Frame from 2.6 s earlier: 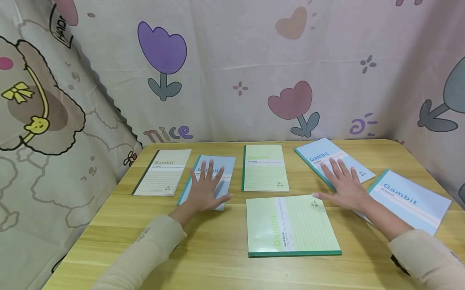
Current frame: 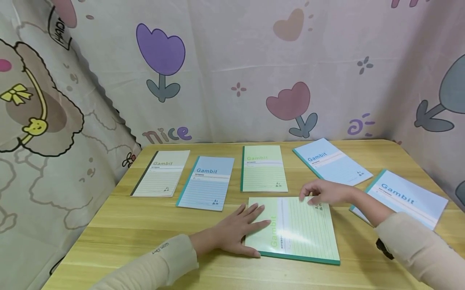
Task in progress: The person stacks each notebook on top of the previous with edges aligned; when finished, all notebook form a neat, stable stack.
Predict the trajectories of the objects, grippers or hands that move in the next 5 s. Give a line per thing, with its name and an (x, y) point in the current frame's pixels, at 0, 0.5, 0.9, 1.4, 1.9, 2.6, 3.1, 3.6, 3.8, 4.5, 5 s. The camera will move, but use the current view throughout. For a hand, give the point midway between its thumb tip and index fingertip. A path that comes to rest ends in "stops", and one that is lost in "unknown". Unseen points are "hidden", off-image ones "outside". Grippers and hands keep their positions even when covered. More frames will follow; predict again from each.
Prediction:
green notebook: (290, 228) (290, 223) (290, 207) (283, 183) (275, 165) (269, 159) (266, 154) (263, 161) (263, 164) stops
right hand: (302, 205) (304, 198) (308, 185) (307, 170) (298, 166) (289, 166) (282, 163) (277, 169) (276, 171) stops

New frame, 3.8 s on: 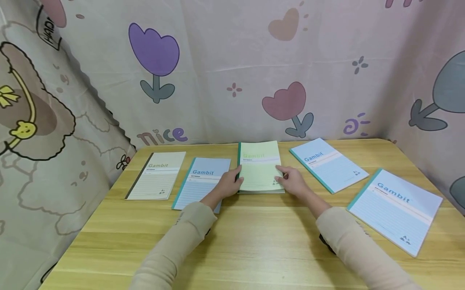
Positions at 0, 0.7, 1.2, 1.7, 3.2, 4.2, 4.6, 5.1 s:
left hand: (238, 171) (239, 175) (240, 176) (241, 175) (184, 180) (183, 183) (182, 185) (180, 181)
right hand: (273, 172) (272, 173) (273, 175) (274, 175) (223, 188) (212, 196) (215, 194) (217, 192)

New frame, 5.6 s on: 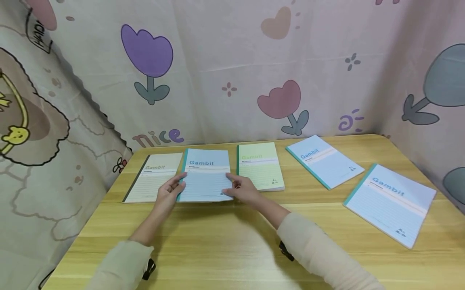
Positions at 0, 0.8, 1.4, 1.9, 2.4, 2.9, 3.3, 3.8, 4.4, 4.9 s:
light blue notebook: (206, 174) (229, 166) (249, 160) (257, 160) (260, 165) stops
left hand: (179, 179) (204, 174) (225, 166) (236, 166) (240, 170) (240, 171) (240, 173) (226, 169) (199, 181) (172, 190)
right hand: (219, 183) (244, 173) (264, 167) (272, 168) (273, 171) (272, 171) (272, 174) (265, 166) (235, 193) (217, 206)

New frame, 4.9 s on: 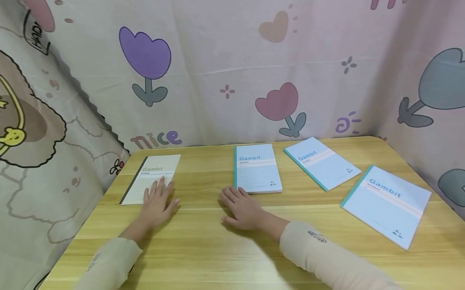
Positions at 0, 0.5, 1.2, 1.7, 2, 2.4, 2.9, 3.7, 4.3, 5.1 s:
beige notebook with dark spine: (152, 178) (152, 178) (155, 179) (162, 180) (167, 181) (170, 183) (178, 184) (191, 186) (199, 187) (205, 190)
left hand: (170, 191) (147, 196) (154, 202) (163, 204) (168, 206) (172, 208) (182, 210) unknown
right hand: (215, 207) (200, 210) unknown

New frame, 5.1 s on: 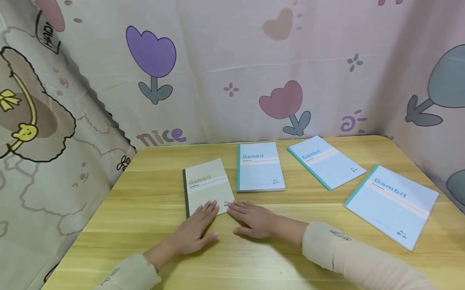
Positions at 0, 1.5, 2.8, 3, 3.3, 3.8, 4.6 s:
beige notebook with dark spine: (208, 187) (210, 190) (211, 177) (217, 173) (227, 165) (244, 157) (259, 163)
left hand: (213, 222) (188, 205) (184, 193) (189, 189) (199, 181) (217, 170) (237, 176)

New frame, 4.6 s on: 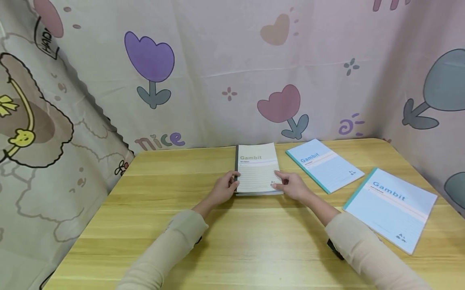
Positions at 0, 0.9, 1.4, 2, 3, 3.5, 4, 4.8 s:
left hand: (235, 180) (237, 181) (259, 166) (303, 177) (309, 178) (303, 179) (304, 182) (305, 174)
right hand: (270, 178) (273, 180) (317, 160) (345, 161) (347, 172) unknown

